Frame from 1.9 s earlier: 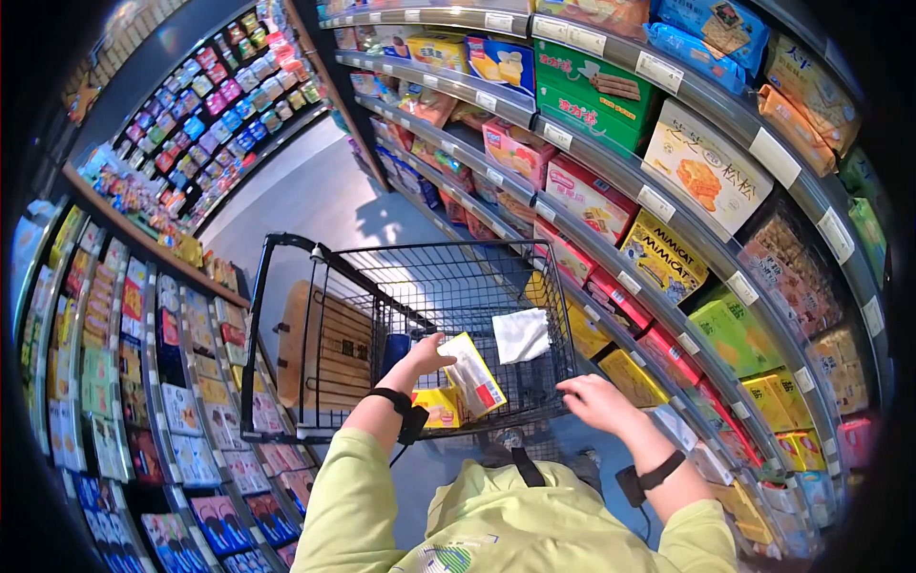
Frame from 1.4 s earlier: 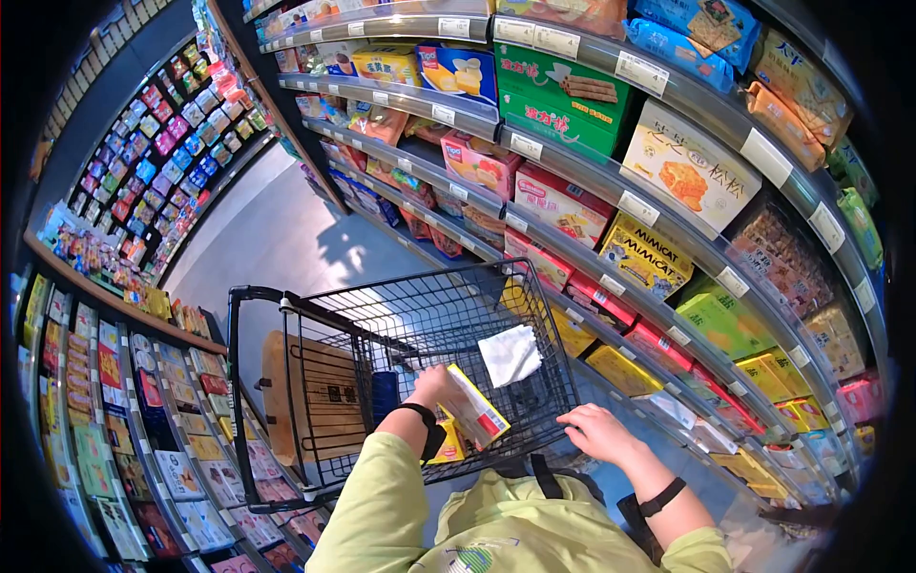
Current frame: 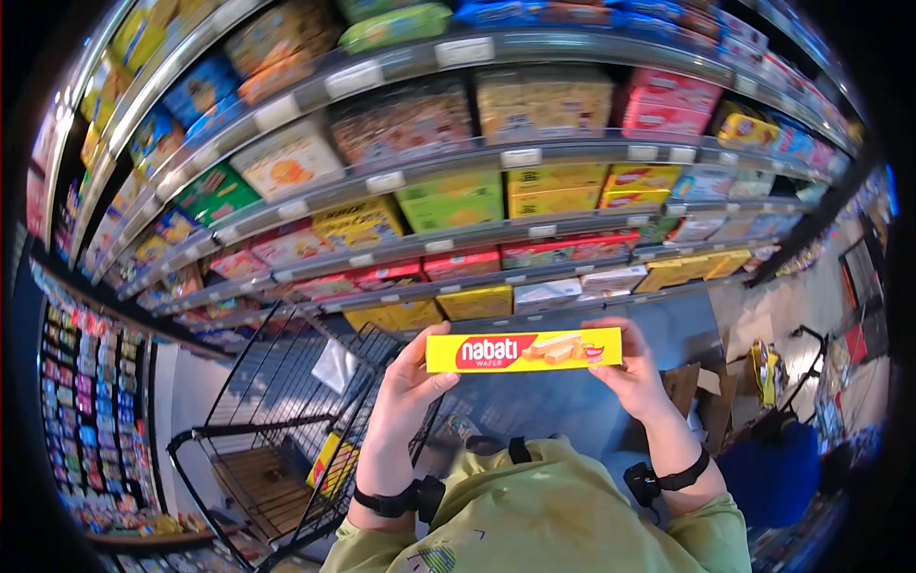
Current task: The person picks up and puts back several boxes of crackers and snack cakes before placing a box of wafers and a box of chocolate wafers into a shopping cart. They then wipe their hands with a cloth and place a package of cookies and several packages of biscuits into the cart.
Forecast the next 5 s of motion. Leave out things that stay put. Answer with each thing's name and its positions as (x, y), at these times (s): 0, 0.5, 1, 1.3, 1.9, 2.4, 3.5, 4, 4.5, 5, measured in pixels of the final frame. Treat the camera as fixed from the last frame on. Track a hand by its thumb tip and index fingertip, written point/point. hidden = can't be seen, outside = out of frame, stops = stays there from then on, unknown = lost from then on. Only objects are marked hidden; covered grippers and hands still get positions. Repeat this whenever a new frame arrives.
yellow Nabati wafer box: (524, 350) (734, 369) (727, 272) (698, 205) (668, 184) (667, 180) (666, 166) stops
left hand: (456, 380)/(442, 329) (654, 396)/(640, 342) (656, 326)/(636, 249) (634, 252)/(617, 208) (621, 221)/(605, 211) (627, 216)/(612, 198) (617, 201)/(608, 188) (614, 198)/(604, 189) (614, 199)/(604, 193) (610, 203)/(598, 195)
right hand: (590, 369)/(597, 329) (720, 383)/(734, 346) (733, 313)/(726, 291) (720, 253)/(714, 237) (685, 227)/(679, 207) (674, 215)/(674, 198) (665, 201)/(669, 188) stops

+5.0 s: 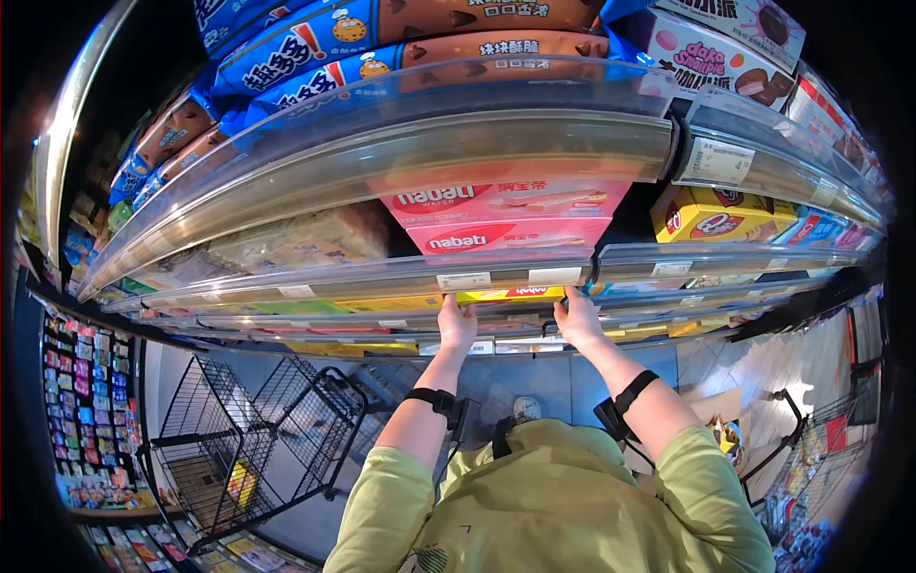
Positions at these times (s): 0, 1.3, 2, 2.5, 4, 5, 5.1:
yellow Nabati wafer box: (240, 486) (240, 486) (239, 487) (236, 490) (372, 537) (475, 369) (487, 353)
left hand: (471, 304)/(457, 292) (267, 561)/(268, 559) (201, 535)/(204, 533) (188, 535)/(187, 530) (333, 530)/(332, 510) (421, 377)/(421, 332) (430, 367)/(430, 324)
right hand: (557, 305)/(563, 291) (240, 501)/(238, 495) (237, 475)/(234, 460) (235, 481)/(232, 470) (421, 555)/(438, 533) (517, 396)/(550, 368) (530, 378)/(561, 348)

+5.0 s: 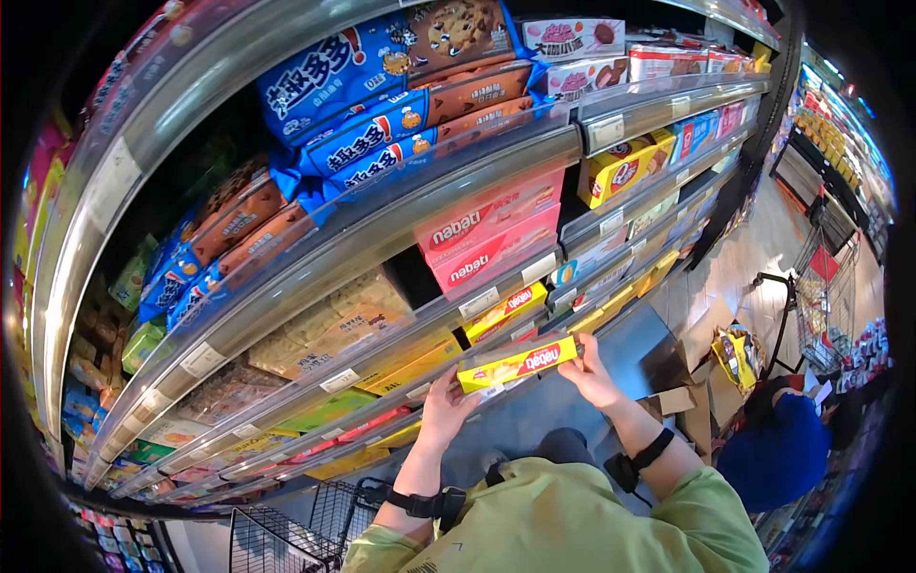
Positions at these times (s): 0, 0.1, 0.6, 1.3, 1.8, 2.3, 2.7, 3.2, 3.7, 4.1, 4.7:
yellow Nabati wafer box: (518, 365) (520, 349) (513, 293) (509, 300) (512, 297) (512, 295) (514, 297) (554, 273) stops
yellow Q chocolate snack cake box: (628, 168) (628, 168) (628, 168) (628, 168) (628, 168) (628, 168) (628, 168) (628, 168) (631, 170) (608, 179) (609, 178)
left hand: (480, 396)/(459, 366) (482, 387)/(462, 357) (492, 346)/(466, 326) (504, 338)/(469, 319) (504, 340)/(467, 329) (500, 338)/(472, 324) (494, 343)/(457, 334) (485, 378)/(478, 377) (534, 353)/(523, 350) (546, 341)/(533, 332) (618, 269)/(614, 249)
right hand: (560, 369)/(570, 337) (560, 351)/(568, 319) (548, 296)/(550, 272) (548, 306)/(544, 287) (547, 306)/(545, 288) (547, 307)/(544, 287) (554, 305)/(551, 281) (613, 275)/(602, 264) (651, 165)/(647, 140) (635, 178)/(629, 148) (651, 232)/(652, 234)

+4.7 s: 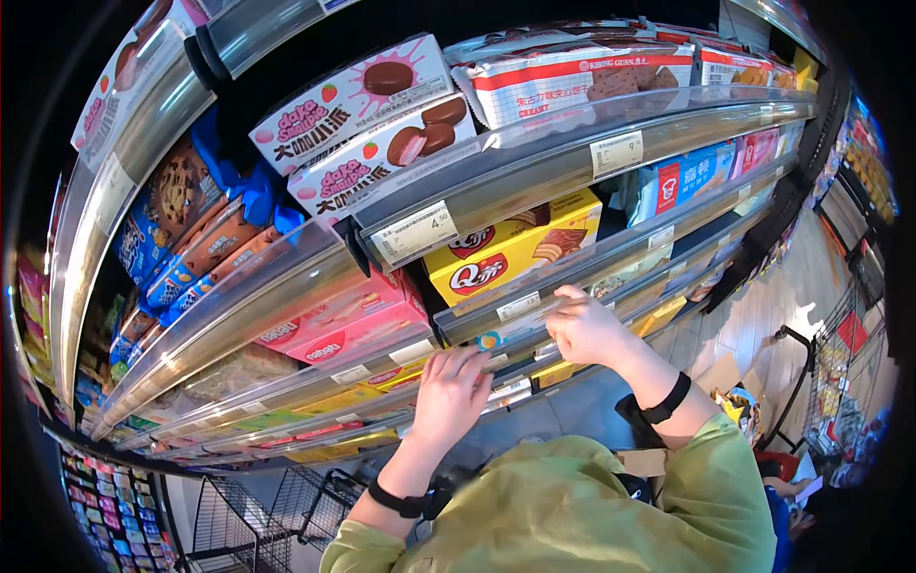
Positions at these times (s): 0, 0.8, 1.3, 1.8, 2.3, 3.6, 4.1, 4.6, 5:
left hand: (485, 379)/(484, 355) (495, 357)/(487, 319) (498, 356)/(487, 320) (497, 357)/(488, 319) (497, 333)/(511, 344) (493, 314)/(500, 323) stops
right hand: (561, 331)/(560, 334) (545, 340)/(545, 337) (542, 347)/(543, 340) (538, 344)/(541, 340) (550, 291)/(552, 316) (533, 348)/(551, 350) (530, 345)/(547, 343) (526, 358)/(538, 354) (519, 360)/(532, 354)

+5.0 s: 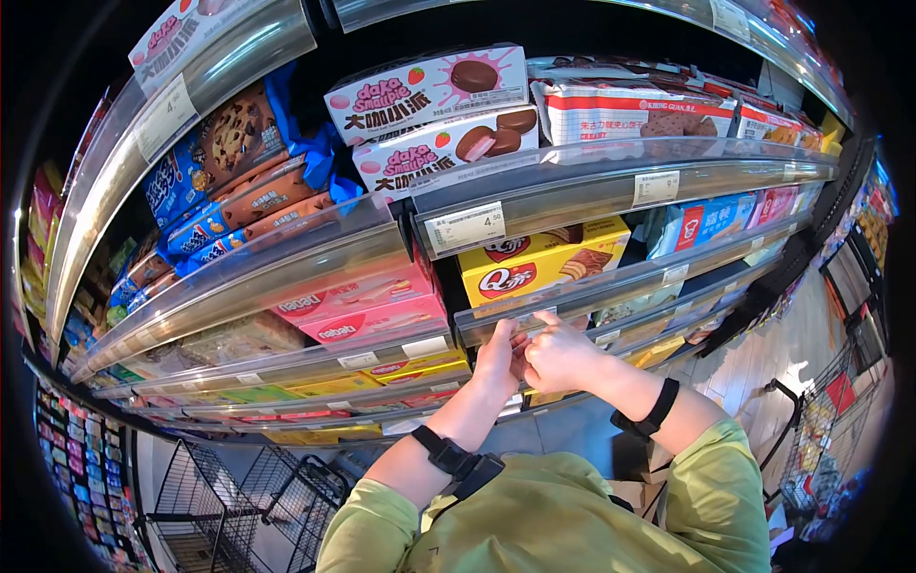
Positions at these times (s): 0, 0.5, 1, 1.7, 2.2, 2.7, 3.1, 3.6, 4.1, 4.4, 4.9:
small white price tag: (534, 319) (531, 320) (531, 321) (525, 324) (499, 333) (482, 337) (485, 334) (487, 334) (495, 330) stops
left hand: (514, 320)/(516, 327) (516, 318)/(526, 322) (521, 320)/(527, 326) (510, 323)/(512, 328) (489, 334)/(481, 339) stops
right hand: (531, 369)/(543, 365) (526, 364)/(538, 363) (528, 366)/(543, 368) (541, 325)/(541, 321) (517, 337)/(512, 329) (505, 342)/(490, 328) (510, 342)/(496, 332) (512, 342)/(499, 336) (644, 227)/(649, 217) (604, 230)/(604, 217) (604, 229)/(605, 215)

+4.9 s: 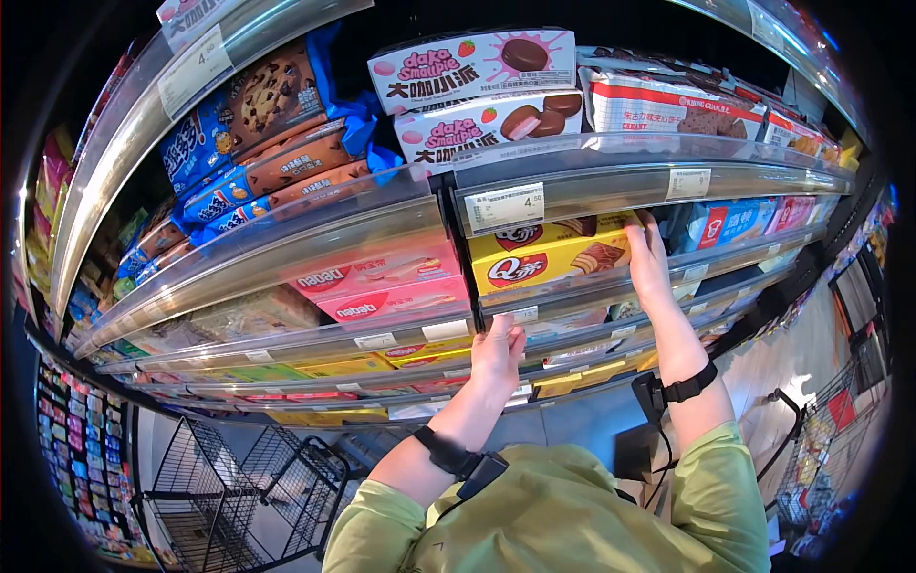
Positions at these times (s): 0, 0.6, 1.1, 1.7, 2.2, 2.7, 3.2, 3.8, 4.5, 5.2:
red biscuit box: hidden hidden hidden (452, 381) (452, 381) (452, 381) (452, 381) (452, 381) (439, 385) (420, 432)
left hand: (507, 314)/(507, 323) (494, 341)/(492, 344) (399, 452)/(401, 451) (364, 473)/(372, 472) (332, 542)/(338, 540) (324, 569)/(328, 566) outside/(338, 572) outside/(351, 572) outside (378, 532)/(377, 530)
right hand: (633, 221)/(632, 208) (665, 256)/(659, 242) (605, 381)/(602, 378) (569, 441)/(567, 437) (529, 515)/(531, 509) (507, 527)/(513, 519) (510, 480)/(513, 476) (483, 419)/(481, 412) (457, 391)/(449, 370) (439, 430)/(425, 412)

